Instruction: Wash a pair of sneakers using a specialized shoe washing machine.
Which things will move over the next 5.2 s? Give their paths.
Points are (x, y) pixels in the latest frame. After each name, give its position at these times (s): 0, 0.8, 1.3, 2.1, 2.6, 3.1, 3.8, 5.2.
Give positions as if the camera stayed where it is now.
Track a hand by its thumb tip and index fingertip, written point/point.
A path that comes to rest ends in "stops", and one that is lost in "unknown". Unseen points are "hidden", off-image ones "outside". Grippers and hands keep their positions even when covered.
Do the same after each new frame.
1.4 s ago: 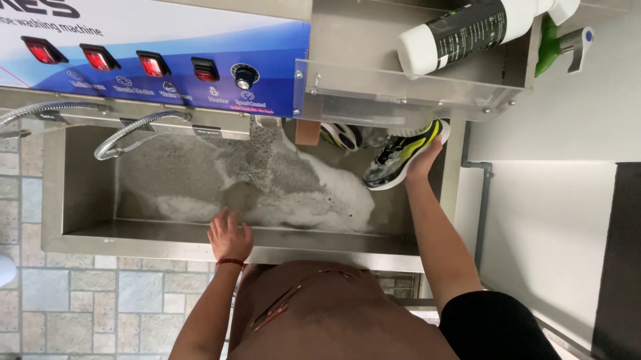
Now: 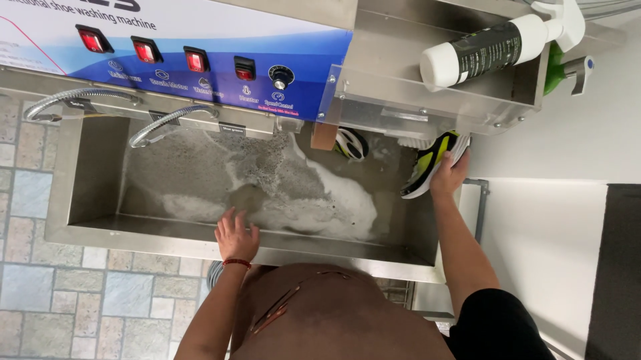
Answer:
gray, black and neon yellow sneaker: (433, 164) (421, 169) (434, 167) (419, 143) (422, 143) (422, 172) (348, 221) (246, 234)
left hand: (252, 227)/(242, 212) (252, 226)/(243, 212) (253, 227)/(244, 213) (253, 226)/(244, 212) (255, 225)/(245, 210) (254, 223)/(244, 209) (279, 206)/(282, 193) (215, 262)/(217, 263)
right hand: (447, 152)/(463, 142) (451, 152)/(436, 145) (454, 147)/(451, 147) (412, 124)/(413, 115) (420, 119)/(423, 109) (459, 149)/(444, 134) (393, 207)/(364, 185) (281, 215)/(251, 194)

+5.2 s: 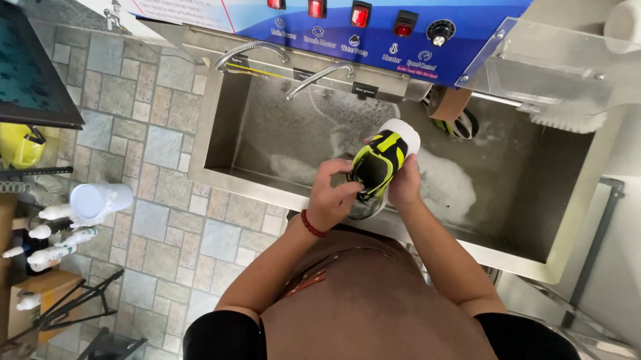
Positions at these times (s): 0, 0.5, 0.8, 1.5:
gray, black and neon yellow sneaker: (381, 168) (350, 151) (305, 154) (266, 127)
left hand: (352, 188)/(358, 186) (318, 193)/(313, 142) (264, 171)/(270, 124) (262, 79)/(280, 84)
right hand: (415, 155)/(381, 136) (397, 152)/(379, 126) (361, 160)/(346, 135) (272, 140)/(276, 134)

